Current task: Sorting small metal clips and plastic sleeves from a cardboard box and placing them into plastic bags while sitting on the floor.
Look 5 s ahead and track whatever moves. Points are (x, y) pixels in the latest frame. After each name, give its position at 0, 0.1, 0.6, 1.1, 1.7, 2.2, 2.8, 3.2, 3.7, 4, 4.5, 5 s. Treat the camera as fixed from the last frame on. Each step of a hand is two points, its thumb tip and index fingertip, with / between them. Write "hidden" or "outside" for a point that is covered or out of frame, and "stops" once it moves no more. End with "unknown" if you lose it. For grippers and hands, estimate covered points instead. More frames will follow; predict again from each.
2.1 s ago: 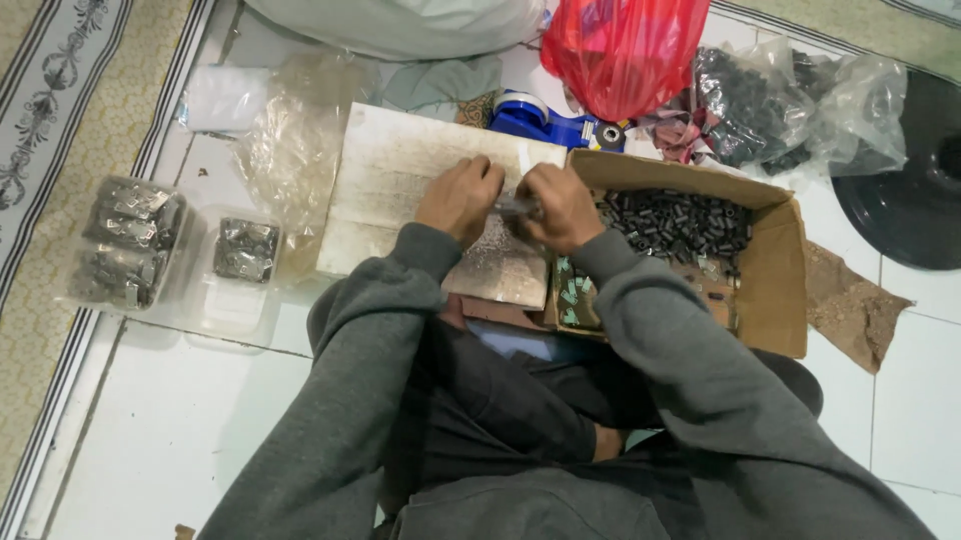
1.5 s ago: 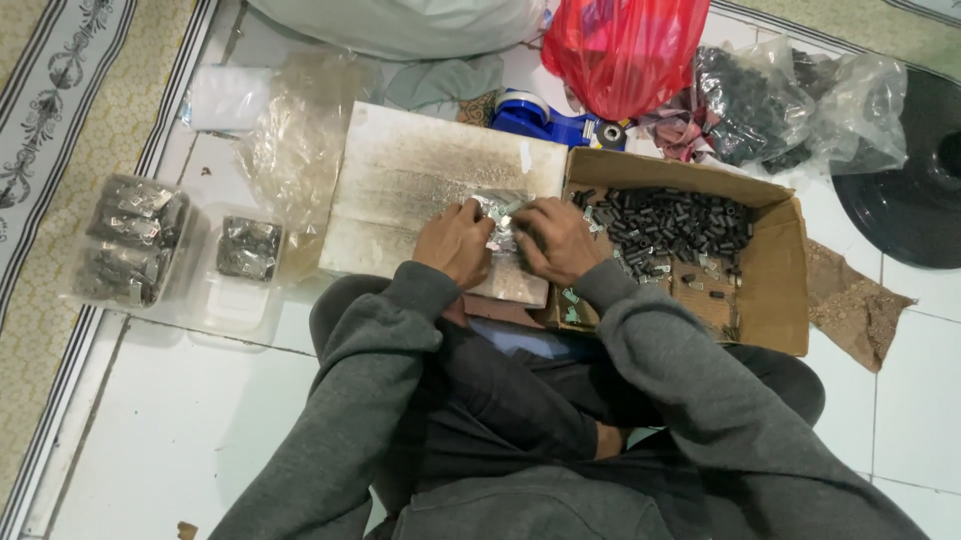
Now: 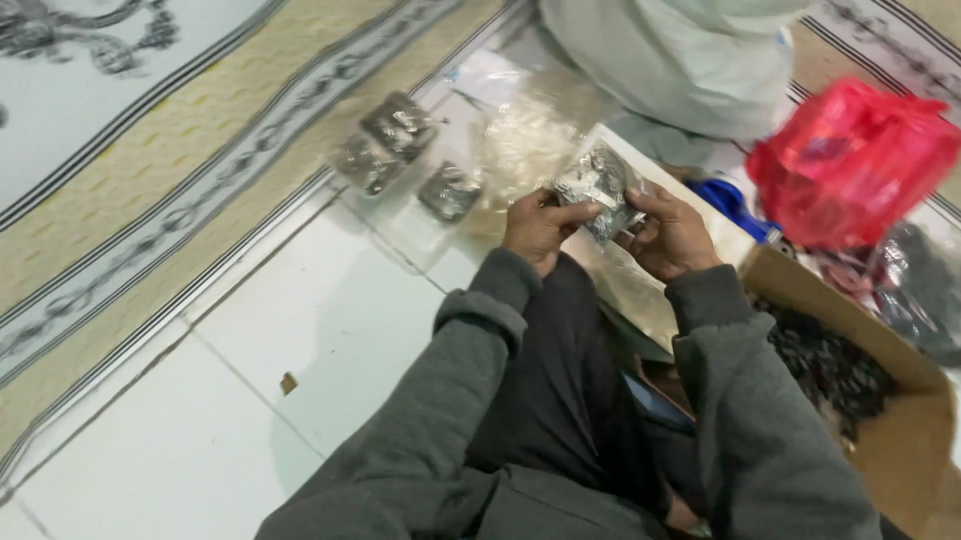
clear plastic bag of metal clips: (598, 189) (566, 191) (439, 212) (431, 231) (430, 223) (427, 220) (418, 223) stops
left hand: (613, 204)/(584, 195) (568, 188)/(533, 181) (425, 233)/(404, 224) (406, 247)/(390, 230) (423, 245)/(426, 217) (436, 234)/(417, 208) (765, 291)/(773, 257) (717, 364)/(721, 363) (714, 323)/(722, 321) (741, 307)/(743, 304) stops
right hand: (625, 189)/(625, 178) (584, 181)/(586, 171) (459, 210)/(460, 193) (461, 224)/(454, 208) (441, 240)/(434, 219) (458, 209)/(461, 173) (826, 360)/(841, 345) (764, 384)/(767, 378) (713, 367)/(717, 347) (706, 362)/(707, 342) (697, 369)/(699, 345) (687, 346)/(692, 323)

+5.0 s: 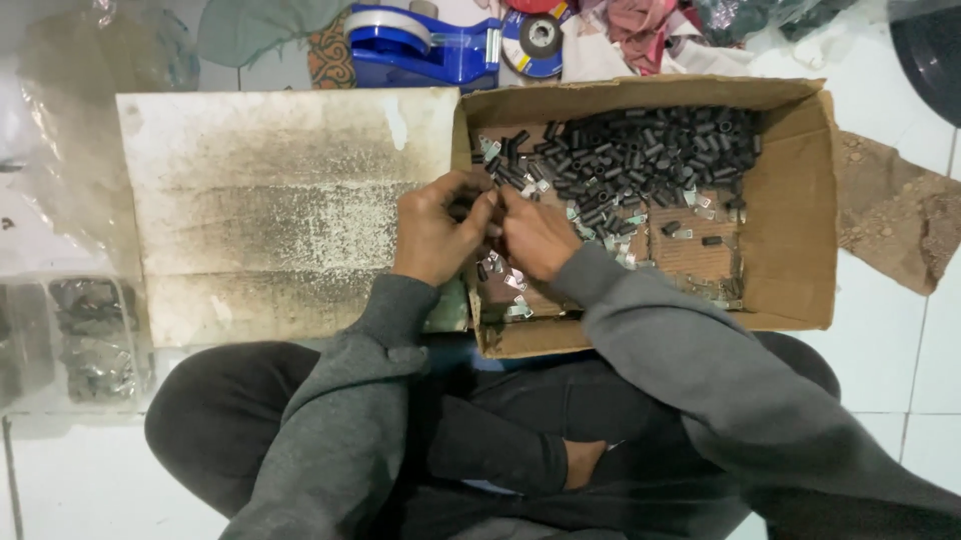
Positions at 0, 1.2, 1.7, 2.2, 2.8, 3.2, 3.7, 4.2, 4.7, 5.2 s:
right hand: (504, 241)/(492, 210) (510, 308)/(519, 240) (521, 306)/(517, 270) (529, 295)/(523, 263) (527, 313)/(530, 306) (534, 324)/(533, 305) (510, 275)/(513, 269) (475, 248)/(488, 216) (546, 176)/(544, 160) (521, 278)/(522, 257)

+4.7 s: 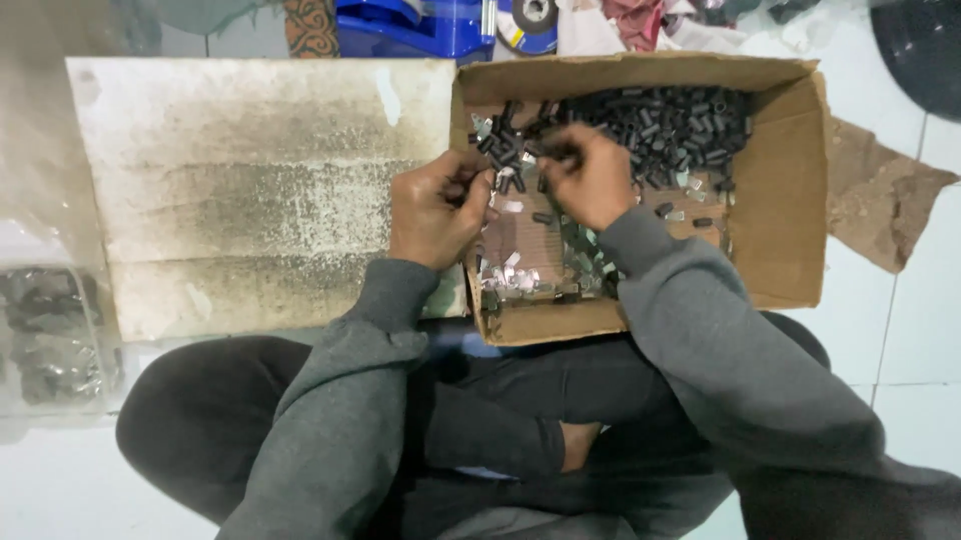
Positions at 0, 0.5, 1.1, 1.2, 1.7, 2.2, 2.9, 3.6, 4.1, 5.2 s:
small bunch of metal clips: hidden hidden hidden hidden (535, 249) (469, 205) (322, 192) (326, 206) stops
left hand: (488, 173)/(491, 169) (485, 174)/(492, 164) (488, 173)/(494, 167) (492, 176)/(495, 167) (547, 190)/(531, 208) (488, 197)/(474, 188) (292, 181)/(293, 164) (495, 240)/(506, 238) (511, 209)/(512, 207) (508, 207)/(517, 207)
right hand: (545, 160)/(544, 144) (518, 265)/(518, 244) (512, 302)/(517, 287) (515, 307)/(518, 292) (539, 270)/(536, 251) (468, 219)/(469, 194) (353, 201)/(303, 159) (516, 257)/(510, 245) (497, 277)/(503, 270) (514, 310)/(518, 295)

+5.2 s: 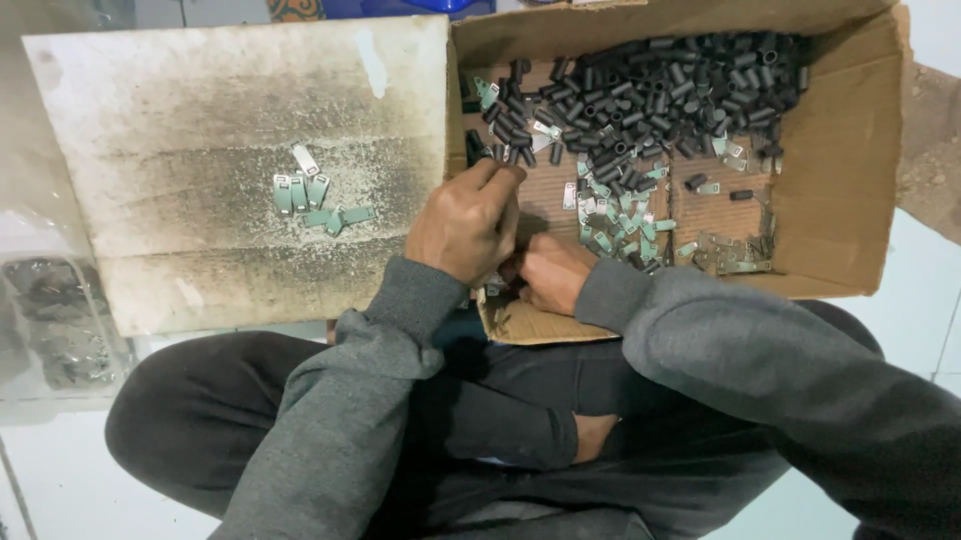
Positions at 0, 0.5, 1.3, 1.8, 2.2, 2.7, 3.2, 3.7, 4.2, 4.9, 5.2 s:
right hand: (522, 294)/(527, 279) (511, 255)/(526, 243) (508, 218)/(512, 199) (517, 268)/(521, 255) (525, 230)/(527, 229) (512, 264)/(517, 250) (532, 229)/(527, 219) (527, 227)/(532, 221) (521, 212)/(523, 207) (524, 223)/(523, 202) (554, 151)/(563, 132)

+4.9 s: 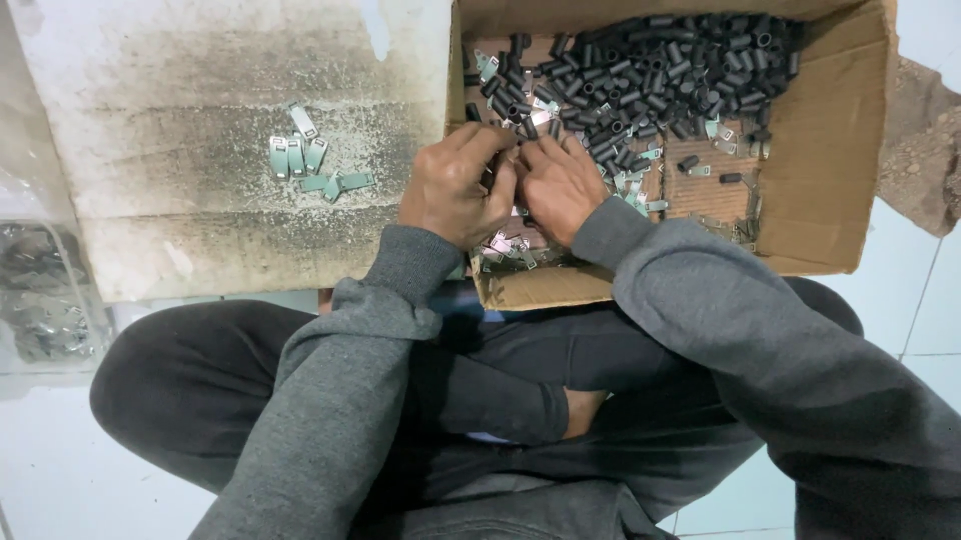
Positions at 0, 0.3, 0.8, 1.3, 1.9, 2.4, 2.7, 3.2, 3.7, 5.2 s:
oval metal plate with holes: hidden (532, 81) (550, 70) stops
left hand: (504, 155)/(518, 146) (504, 155)/(513, 142) (504, 155)/(515, 148) (501, 155)/(512, 148) (522, 219)/(515, 214) (518, 239)/(511, 247) (518, 236)/(513, 229) (520, 243)/(515, 235) (522, 248)/(520, 244) (518, 236)/(515, 182)
right hand: (521, 199)/(521, 178) (554, 125)/(564, 106) (537, 227)/(540, 199) (531, 234)/(545, 228) (554, 260)/(552, 243) (555, 256)/(563, 249) (558, 265)/(563, 257) (557, 240)/(548, 235) (557, 242)/(548, 233) (553, 233)/(541, 197)

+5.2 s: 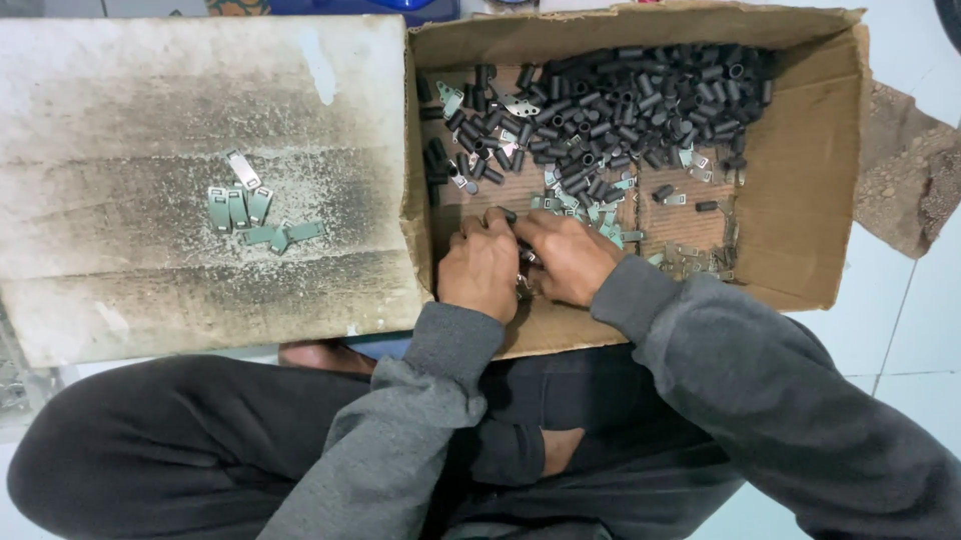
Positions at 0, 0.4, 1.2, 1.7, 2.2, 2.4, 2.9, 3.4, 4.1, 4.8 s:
handful of metal clips: (526, 261) (521, 257) (522, 266) (536, 244) (357, 214) (293, 199) (257, 236) stops
left hand: (493, 280)/(489, 225) (492, 280)/(486, 232) (497, 269)/(495, 275) (529, 233)/(516, 216) (359, 210)/(340, 177) (271, 214)/(259, 180) (179, 226)/(178, 200) (492, 282)/(496, 254) (504, 262)/(492, 273) (507, 265)/(505, 265)
right hand: (530, 274)/(517, 236) (526, 300)/(521, 237) (526, 264)/(514, 252) (540, 243)/(539, 211) (357, 229)/(357, 184) (303, 205)/(300, 174) (287, 213)/(271, 186) (516, 249)/(506, 205) (515, 232)/(507, 214) (581, 251)/(576, 243)

